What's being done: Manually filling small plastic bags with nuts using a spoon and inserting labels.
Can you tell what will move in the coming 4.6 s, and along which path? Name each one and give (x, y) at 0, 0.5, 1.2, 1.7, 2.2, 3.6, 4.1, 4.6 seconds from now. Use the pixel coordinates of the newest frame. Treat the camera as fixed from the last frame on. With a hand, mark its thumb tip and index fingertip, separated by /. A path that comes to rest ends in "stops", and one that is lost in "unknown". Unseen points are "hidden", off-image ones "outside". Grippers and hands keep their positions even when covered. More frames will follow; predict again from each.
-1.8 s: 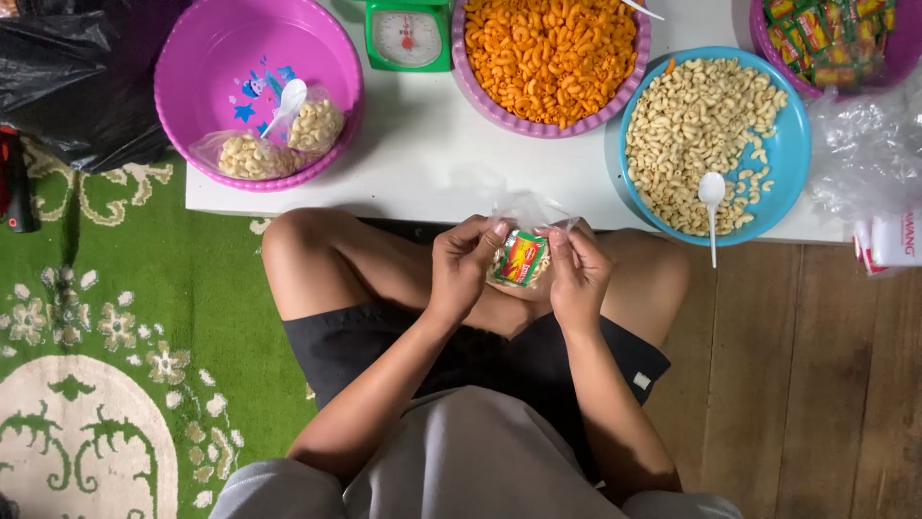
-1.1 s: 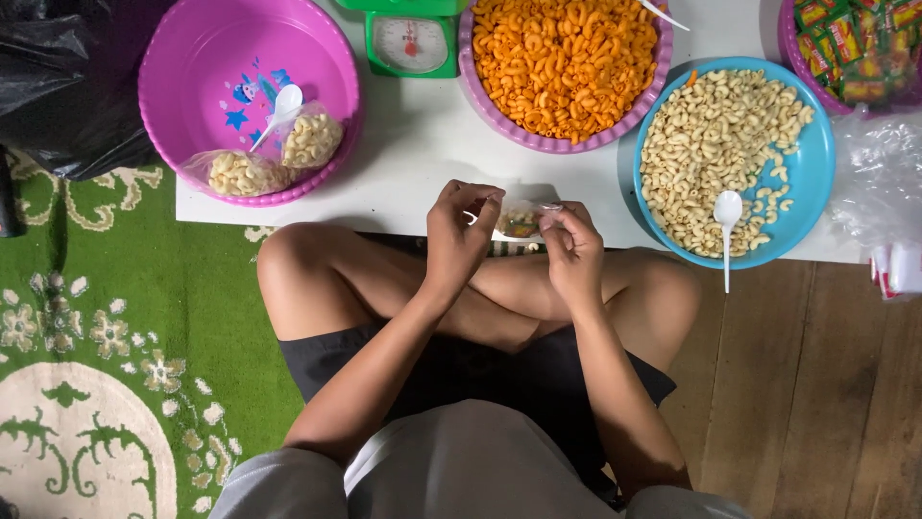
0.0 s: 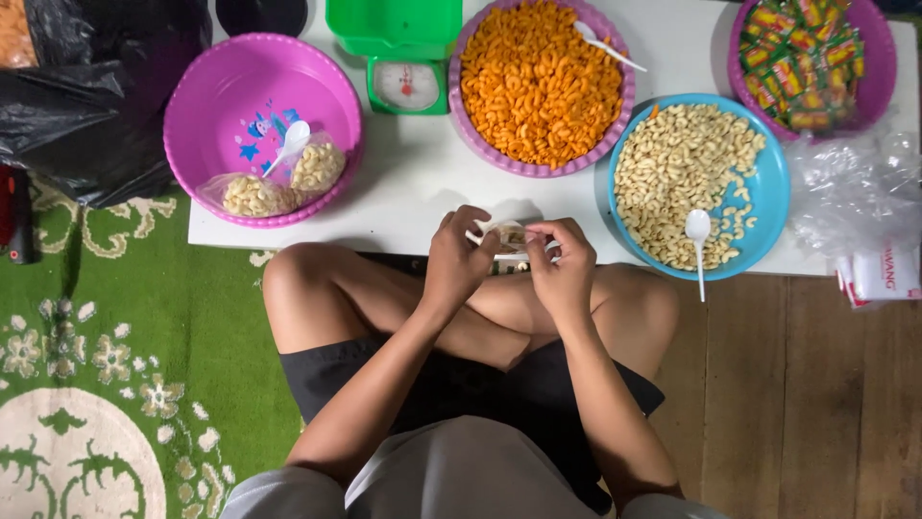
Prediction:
small clear snack bag with label: (509, 238) (512, 243) (513, 229) (514, 217) stops
white plastic spoon: (699, 245) (699, 245) (692, 223) (715, 241) (716, 231) (534, 210) (689, 221) (703, 237)
left hand: (491, 234)/(487, 219) (490, 246)/(491, 235) (491, 227)/(491, 211) (491, 209)/(489, 195) (492, 205)/(490, 200) (481, 202)/(484, 211) (489, 210)/(492, 217) (488, 209)/(489, 217)
right hand: (535, 238)/(529, 229) (537, 242)/(532, 236) (674, 212)/(686, 200) (720, 249)/(727, 253) (721, 240)/(718, 232) (550, 224)/(543, 209) (695, 239)/(698, 227) (697, 241)/(713, 230)

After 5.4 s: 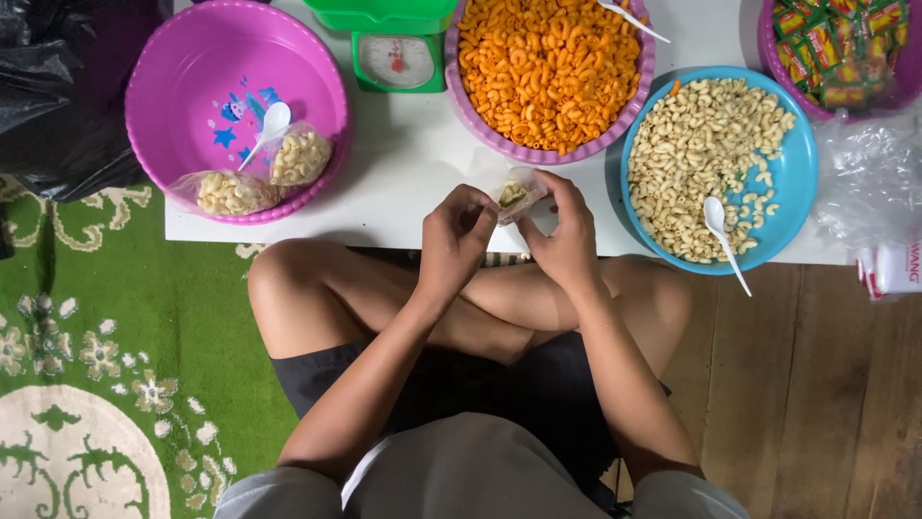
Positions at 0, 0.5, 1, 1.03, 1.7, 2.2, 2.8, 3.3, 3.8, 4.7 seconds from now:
small clear snack bag with label: (513, 196) (508, 211) (521, 278) (523, 283) (520, 341) (525, 352) (525, 343) (528, 336) (528, 340) (520, 333)
left hand: (491, 209)/(494, 211) (496, 220)/(502, 188) (518, 247)/(520, 245) (518, 251)/(519, 246) (506, 313)/(511, 307) (518, 321)/(520, 309) (524, 322)/(527, 316) (515, 312)/(524, 317) (525, 315)/(536, 325) (509, 307)/(513, 305)
right hand: (520, 214)/(535, 171) (534, 207)/(530, 210) (544, 252)/(541, 257) (548, 254)/(544, 259) (528, 319)/(526, 309) (534, 328)/(524, 318) (536, 315)/(533, 310) (544, 310)/(540, 303) (542, 308)/(538, 298) (540, 307)/(534, 307)

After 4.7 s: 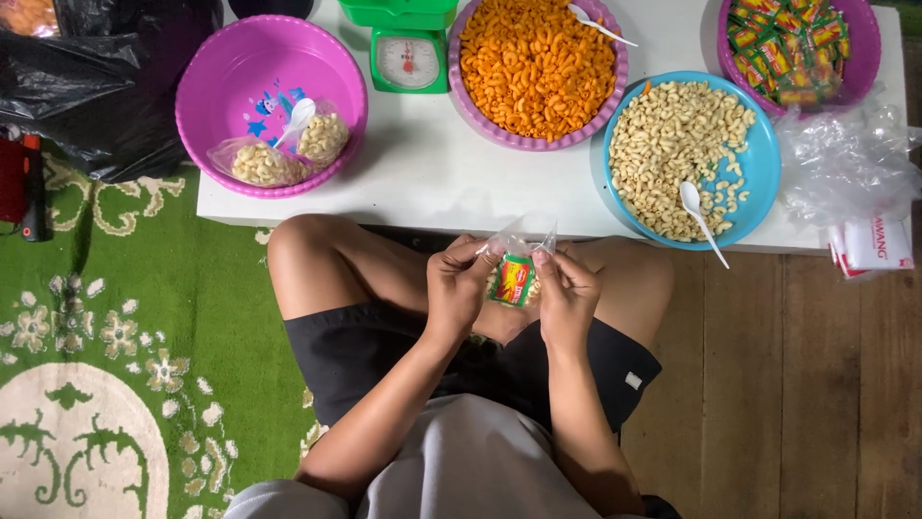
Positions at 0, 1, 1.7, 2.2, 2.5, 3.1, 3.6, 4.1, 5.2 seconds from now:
small clear snack bag with label: (514, 272) (511, 271) (507, 280) (512, 281) (508, 277) (506, 270) (505, 218) (507, 200) (511, 180)
left hand: (504, 246)/(507, 245) (513, 246)/(514, 244) (510, 251)/(510, 245) (518, 256)/(518, 254) (506, 256)/(510, 252) (499, 243)/(505, 243) (497, 205)/(477, 186) (491, 195)/(489, 181) (491, 176)/(498, 155)
right hand: (532, 251)/(527, 251) (528, 250)/(518, 256) (523, 251)/(519, 251) (533, 251)/(526, 256) (521, 253)/(519, 270) (528, 250)/(521, 266) (525, 216)/(515, 216) (521, 205)/(514, 198) (705, 225)/(716, 225)

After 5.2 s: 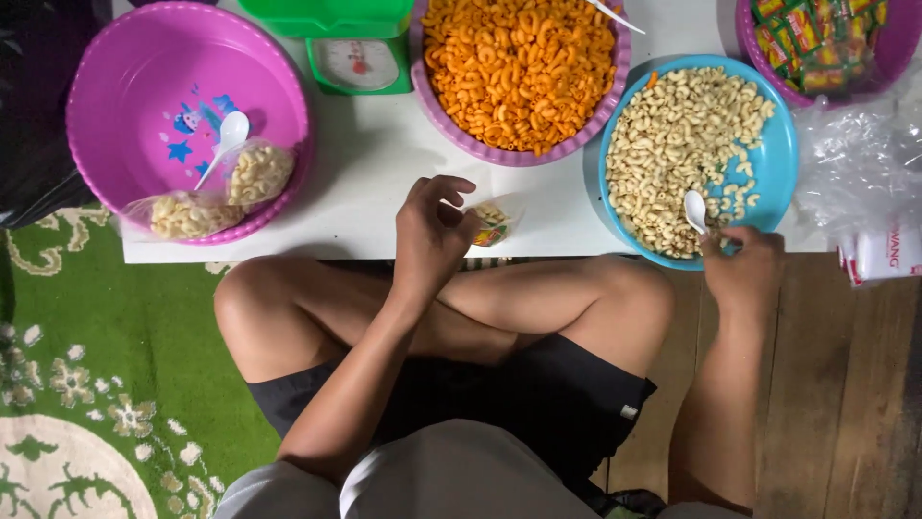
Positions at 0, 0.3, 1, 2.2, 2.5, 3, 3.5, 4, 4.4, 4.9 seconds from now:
white plastic spoon: (703, 226) (704, 224) (712, 208) (528, 212) (521, 217) (694, 208) (702, 232) (714, 229) (667, 226) (518, 224)
left hand: (465, 219)/(473, 194) (466, 213)/(471, 189) (471, 213)/(471, 193) (469, 205)/(469, 203) (466, 203)/(466, 203) (464, 212)/(463, 218) (467, 214)/(464, 220) (466, 212)/(464, 218) (464, 214)/(462, 220) (462, 209)/(460, 211)
right hand: (707, 236)/(719, 235) (712, 238)/(713, 238) (718, 221)/(716, 211) (547, 230)/(535, 217) (539, 235)/(529, 223) (697, 234)/(700, 214) (714, 254)/(705, 235) (721, 247)/(718, 237) (678, 251)/(674, 230) (539, 244)/(526, 229)

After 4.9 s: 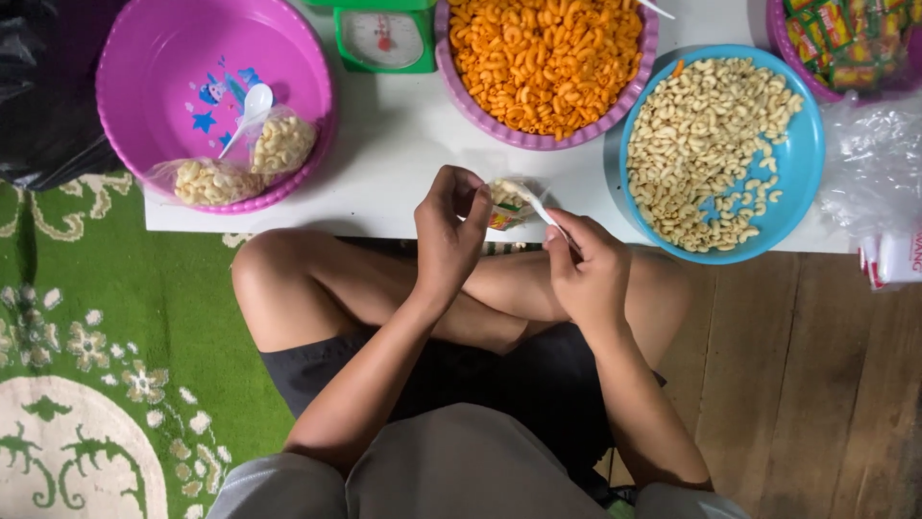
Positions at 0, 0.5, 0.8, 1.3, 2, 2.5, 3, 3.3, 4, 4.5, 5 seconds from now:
small clear snack bag with label: (507, 205) (503, 203) (505, 207) (505, 210) (504, 202) (498, 210) (507, 265) (507, 296) (509, 320) (502, 321) (508, 329)
white plastic spoon: (537, 208) (635, 207) (731, 223) (725, 222) (729, 234) stops
left hand: (484, 187)/(481, 189) (478, 191)/(478, 192) (479, 191)/(477, 197) (477, 192)/(477, 198) (485, 200)/(485, 192) (489, 216)/(499, 191) (498, 245)/(492, 225) (495, 271)/(493, 264) (479, 306)/(470, 305) (479, 304)/(483, 296) (503, 313)/(498, 291)
right hand: (558, 227)/(546, 211) (649, 231)/(640, 213) (739, 241)/(737, 230) (751, 245)/(774, 230) (513, 193)/(512, 189) (521, 201)/(510, 200) (536, 239)/(524, 238) (535, 266)/(519, 268) (538, 298)/(517, 293) (529, 300)/(510, 298) (532, 304)/(515, 306)

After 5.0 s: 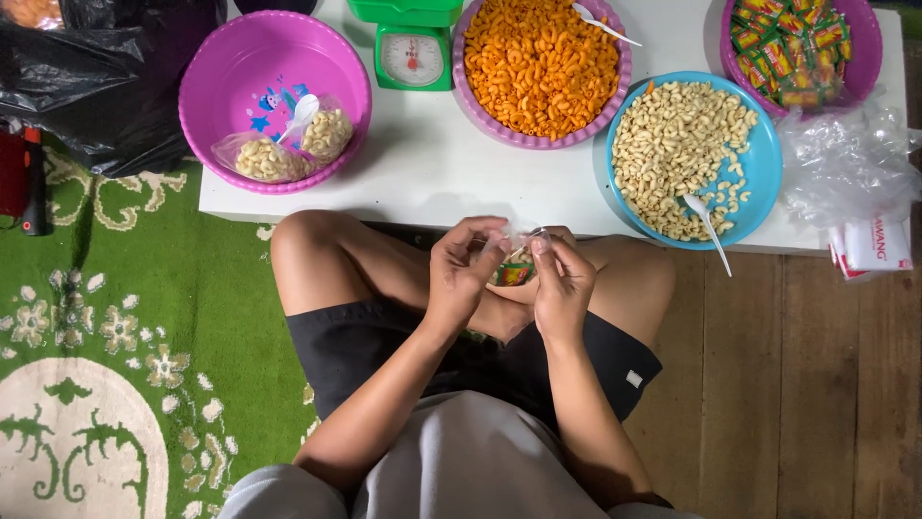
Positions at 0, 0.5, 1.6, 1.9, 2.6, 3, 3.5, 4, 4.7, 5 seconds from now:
left hand: (508, 245)/(505, 224) (507, 239)/(501, 207) (515, 241)/(507, 236) (486, 222)/(510, 229) (511, 238)/(512, 231) (513, 240)/(511, 233) (516, 242)/(511, 234) (511, 242)/(512, 237) (519, 238)/(511, 228) (503, 224)/(501, 232)
right hand: (533, 237)/(519, 241) (524, 242)/(517, 236) (521, 241)/(515, 241) (524, 243)/(514, 245) (547, 240)/(540, 239) (529, 237)/(521, 236) (524, 239)/(522, 245) (531, 236)/(518, 251) (521, 237)/(516, 243) (514, 235)/(511, 233)

